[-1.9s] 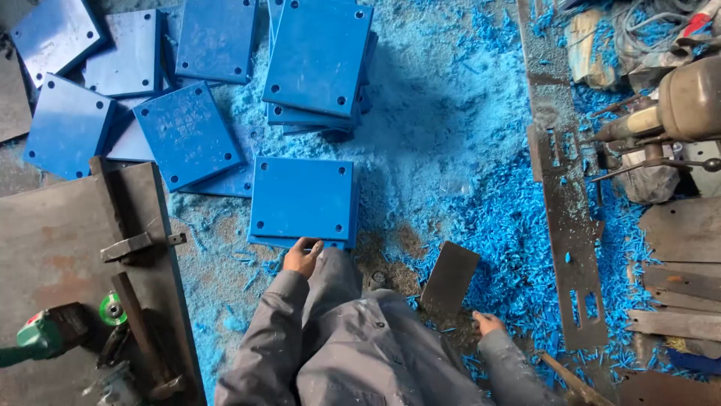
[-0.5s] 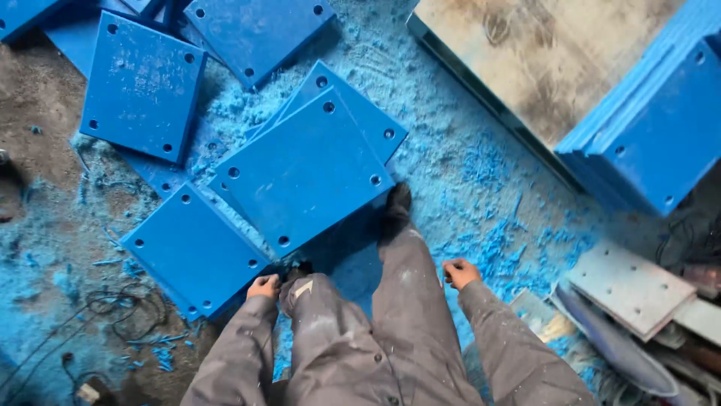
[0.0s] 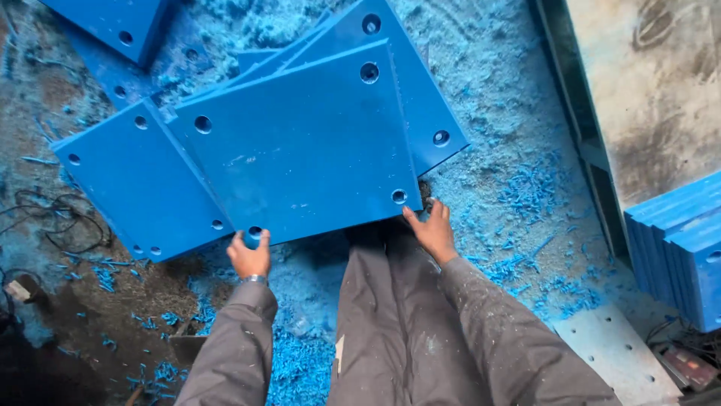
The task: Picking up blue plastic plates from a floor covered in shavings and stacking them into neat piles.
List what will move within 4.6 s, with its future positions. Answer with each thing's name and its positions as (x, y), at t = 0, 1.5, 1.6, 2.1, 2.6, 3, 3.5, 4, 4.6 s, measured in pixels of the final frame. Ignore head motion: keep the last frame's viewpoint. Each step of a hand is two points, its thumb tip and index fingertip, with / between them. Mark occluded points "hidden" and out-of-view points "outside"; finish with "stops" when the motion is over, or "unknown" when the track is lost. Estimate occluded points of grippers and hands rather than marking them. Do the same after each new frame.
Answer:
blue plastic plates with corner holes: (299, 147) (357, 150) (353, 151) (335, 158) (492, 179) (640, 98) (716, 61) (698, 92) (703, 121)
left hand: (266, 232)/(238, 231) (296, 219)/(279, 227) (292, 219)/(280, 227) (273, 224)/(281, 220) (432, 214)/(419, 202) (598, 117)/(582, 128) (703, 63)/(697, 43) outside (630, 123)/(612, 118)
right hand: (405, 212)/(430, 200) (448, 163)/(455, 154) (445, 145)/(460, 144) (452, 148)/(465, 162) (644, 193)/(617, 206) outside outside (623, 217)/(612, 219) (606, 193)/(596, 195)

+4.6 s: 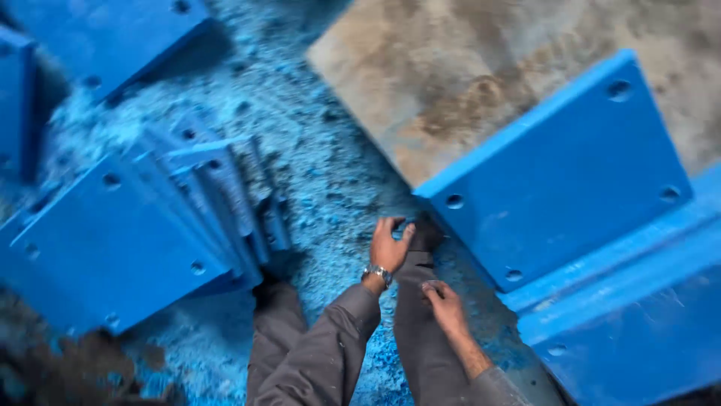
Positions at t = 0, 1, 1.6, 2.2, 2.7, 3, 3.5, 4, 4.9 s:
blue plastic plate with corner holes: (118, 248) (178, 218) (238, 233) (243, 226) (225, 234) (265, 263) (429, 213) (510, 170) (538, 190)
left hand: (411, 227)/(402, 219) (74, 277)/(69, 280) (127, 299)/(118, 298) (124, 292)/(124, 290) (117, 309)/(142, 295) (153, 329)/(175, 316) (330, 260)/(347, 254) (443, 262)/(439, 263) (421, 193)/(420, 206)
right hand: (426, 287)/(423, 286) (203, 249)/(232, 240) (265, 239)/(285, 235) (247, 220)/(267, 217) (254, 217)/(274, 233) (324, 243)/(332, 255) (566, 207)/(560, 210) (681, 130)/(678, 142) (659, 124)/(689, 127)

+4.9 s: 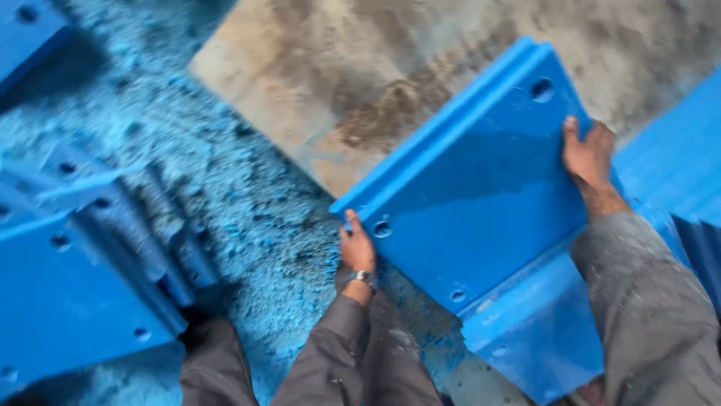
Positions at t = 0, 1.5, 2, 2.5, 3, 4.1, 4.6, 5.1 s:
blue plastic plate with corner holes: (473, 186) (506, 188) stops
blue plastic plates with corner holes: (68, 299) (68, 299) (88, 252) (117, 255) (163, 278) (467, 347) (522, 334) (553, 289)
left hand: (350, 212)/(353, 223) (286, 283)/(298, 280) outside (21, 369)/(26, 369) (53, 366)/(81, 346) (494, 360)/(450, 325) (633, 389)/(627, 370) (457, 393)/(449, 379)
right hand: (570, 121)/(596, 121) (281, 267)/(283, 248) (130, 272)/(158, 259) (141, 229)/(181, 226) (154, 244)/(181, 230) outside outside outside/(546, 380)

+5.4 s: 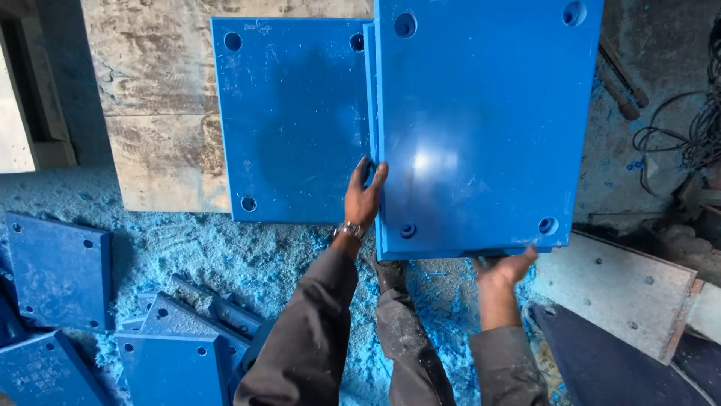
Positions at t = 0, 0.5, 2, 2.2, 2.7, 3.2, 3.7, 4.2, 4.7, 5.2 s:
blue plastic plates with corner holes: (479, 124) (496, 115) hidden hidden hidden hidden hidden hidden hidden hidden
blue plastic plates with corner holes: (169, 370) (169, 370) (187, 368) (187, 365) (186, 340) (184, 338) (184, 340) (188, 335) stops
left hand: (384, 165)/(364, 157) (414, 150)/(378, 126) outside outside outside outside outside outside stops
right hand: (538, 248)/(512, 233) (567, 212)/(580, 214) (204, 345)/(206, 333) (215, 350)/(222, 341) (241, 336)/(252, 328) (247, 337)/(259, 327) (237, 346)/(245, 340) (234, 351)/(243, 340) (225, 355)/(230, 350) (223, 345)/(228, 339)

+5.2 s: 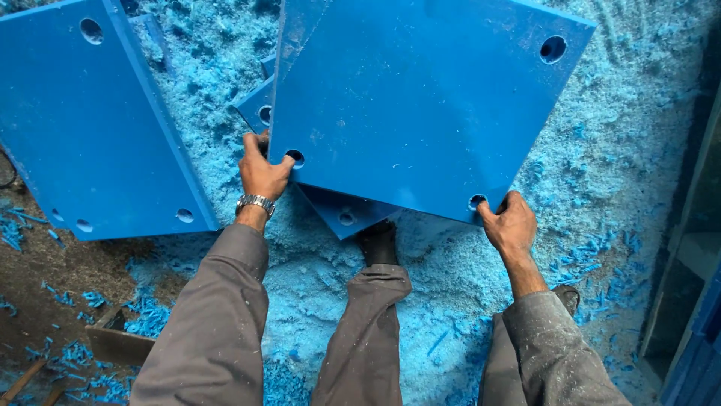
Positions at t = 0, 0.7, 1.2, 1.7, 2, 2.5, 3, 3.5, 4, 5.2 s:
blue plastic plates with corner holes: (417, 96) (421, 145) (462, 275) (608, 382) outside outside outside outside stops
left hand: (291, 154)/(267, 139) (282, 165)/(266, 159) (305, 185)/(293, 202) unknown
right hand: (484, 203)/(503, 211) (484, 263)/(490, 237) (497, 389)/(497, 360) outside outside outside outside outside outside (537, 214)/(530, 208)

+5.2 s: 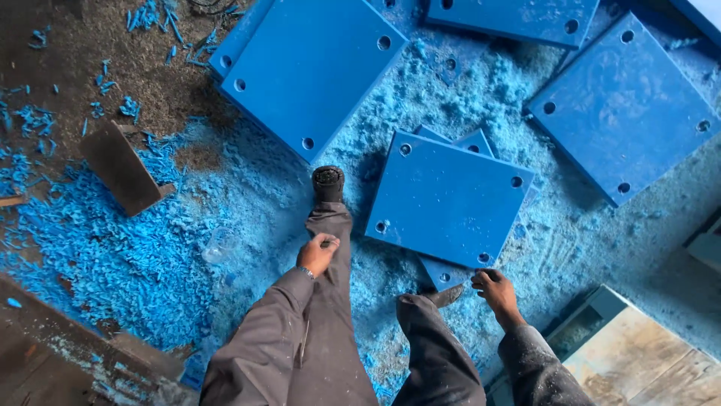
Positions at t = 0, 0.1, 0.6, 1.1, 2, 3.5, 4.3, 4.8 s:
blue plastic plates with corner holes: (313, 65) (313, 65) (313, 61) (310, 53) (315, 85) (402, 370) outside outside
left hand: (338, 242)/(335, 239) (327, 221)/(320, 216) (322, 158)/(284, 146) (304, 143)/(283, 144) (256, 141)/(258, 149) unknown
right hand: (481, 273)/(476, 271) (468, 242)/(464, 240) (398, 67)/(416, 42) (388, 49)/(398, 34) (378, 107)/(393, 113) outside unknown

